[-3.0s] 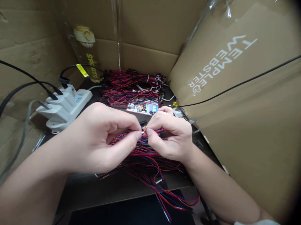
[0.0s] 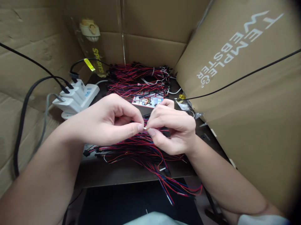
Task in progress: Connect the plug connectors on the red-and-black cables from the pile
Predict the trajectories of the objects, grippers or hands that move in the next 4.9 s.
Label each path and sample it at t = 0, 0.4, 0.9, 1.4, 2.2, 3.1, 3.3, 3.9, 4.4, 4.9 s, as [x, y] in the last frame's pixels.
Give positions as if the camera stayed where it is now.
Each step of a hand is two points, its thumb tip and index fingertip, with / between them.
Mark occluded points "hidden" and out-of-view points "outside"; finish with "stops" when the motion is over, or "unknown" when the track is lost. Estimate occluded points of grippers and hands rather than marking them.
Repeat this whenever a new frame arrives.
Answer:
red-and-black cable harness with connectors: [147, 129] [146, 129] [148, 128] [148, 127] [144, 125] [153, 107] [160, 97] [150, 82] [139, 93] [139, 97]
left hand: [142, 128]/[140, 136] [139, 129]/[137, 135] [138, 125]/[141, 131] [139, 127]/[141, 130] [139, 127]/[126, 134] [133, 104]/[129, 110] [133, 98]/[130, 104] [107, 87]/[104, 96] [109, 97]/[110, 94] [111, 102]/[107, 94]
right hand: [149, 129]/[149, 135] [148, 128]/[148, 134] [150, 128]/[149, 131] [152, 127]/[151, 132] [145, 125]/[147, 130] [158, 109]/[154, 111] [181, 84]/[173, 90] [190, 77]/[188, 81] [169, 92]/[171, 91] [167, 94]/[171, 93]

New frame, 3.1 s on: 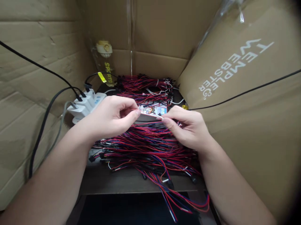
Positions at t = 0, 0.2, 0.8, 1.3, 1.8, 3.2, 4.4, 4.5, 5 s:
red-and-black cable harness with connectors: [158, 118] [164, 109] [155, 95] [144, 103] [143, 106] [142, 105] hidden hidden hidden
left hand: [140, 115]/[135, 120] [140, 109]/[136, 114] [117, 97]/[113, 105] [116, 106]/[117, 102] [117, 110]/[114, 102] [117, 107]/[122, 107] [118, 117]/[121, 119] [117, 120]/[118, 121] [123, 113]/[118, 116]
right hand: [162, 121]/[158, 122] [183, 99]/[176, 104] [192, 91]/[190, 94] [172, 103]/[174, 102] [170, 104]/[174, 104] [166, 112]/[165, 115] [154, 124]/[154, 127] [154, 124]/[154, 126] [159, 116]/[157, 118]

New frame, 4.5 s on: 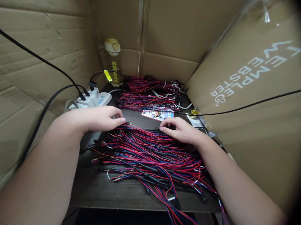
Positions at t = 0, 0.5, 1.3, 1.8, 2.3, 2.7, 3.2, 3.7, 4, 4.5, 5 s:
red-and-black cable harness with connectors: [142, 130] [144, 126] [148, 128] [151, 127] [149, 127] [151, 126] [158, 128] [156, 125] [158, 123] [169, 120] [189, 115]
left hand: [121, 122]/[122, 123] [129, 116]/[123, 118] [139, 106]/[140, 113] [136, 103]/[140, 110] [130, 105]/[129, 112] [125, 103]/[122, 110] [122, 115]/[107, 116] [122, 123]/[110, 116] [128, 125]/[111, 119] [124, 125]/[113, 118] [126, 120]/[133, 119]
right hand: [161, 129]/[161, 132] [167, 121]/[165, 122] [159, 139]/[157, 141] [164, 131]/[158, 126] [170, 128]/[166, 130] [185, 122]/[183, 125] [197, 110]/[199, 118] [181, 110]/[184, 119] [181, 111]/[184, 118] [205, 103]/[209, 113] [212, 102]/[212, 112]

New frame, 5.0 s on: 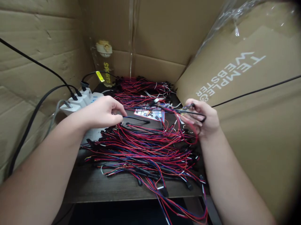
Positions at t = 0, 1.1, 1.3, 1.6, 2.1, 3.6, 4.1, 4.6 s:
red-and-black cable harness with connectors: [174, 112] [126, 112] [113, 122] [105, 129] [102, 130] [119, 127] [126, 124] [146, 118]
left hand: [118, 118]/[125, 118] [65, 91]/[59, 89] [73, 86]/[64, 88] [77, 90]/[67, 92] [77, 96]/[68, 94] unknown
right hand: [192, 101]/[193, 109] [175, 113]/[180, 119] [168, 115]/[169, 114] [151, 129]/[144, 118] [145, 130]/[145, 133] [158, 110]/[155, 115] [159, 111]/[157, 116] [158, 107]/[158, 113]

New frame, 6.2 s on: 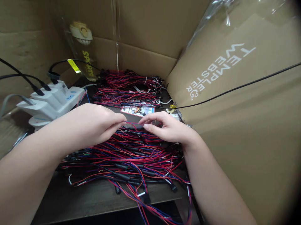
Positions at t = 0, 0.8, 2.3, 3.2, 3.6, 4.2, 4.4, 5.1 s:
red-and-black cable harness with connectors: [134, 125] [135, 119] [134, 118] [136, 117] [139, 119] [142, 122] [141, 122] [138, 121]
right hand: [144, 127]/[139, 126] [138, 120]/[141, 125] [136, 118]/[135, 118] [144, 119]/[144, 119] [146, 120]/[149, 121] [156, 122]/[157, 124] [155, 127]/[154, 129] [152, 130]/[143, 128]

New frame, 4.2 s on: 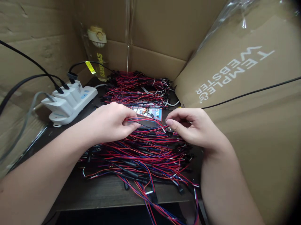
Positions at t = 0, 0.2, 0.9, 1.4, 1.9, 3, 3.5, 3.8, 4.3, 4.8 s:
red-and-black cable harness with connectors: [151, 122] [151, 122] [149, 121] [150, 120] [155, 117] [146, 111] [145, 112] [149, 121] [153, 122] [150, 124]
left hand: [138, 125]/[135, 127] [136, 125]/[129, 130] [139, 124]/[127, 131] [141, 122]/[130, 130] [136, 116]/[128, 125] [134, 108]/[125, 121] [135, 109]/[125, 122] [140, 119]/[129, 129] [144, 123]/[133, 132] [140, 121]/[130, 130]
right hand: [166, 123]/[167, 125] [165, 127]/[163, 130] [161, 130]/[153, 128] [161, 122]/[151, 117] [175, 114]/[171, 118] [156, 114]/[144, 111] [152, 126]/[143, 109] [158, 130]/[148, 117] [165, 127]/[162, 115] [163, 129]/[161, 128]

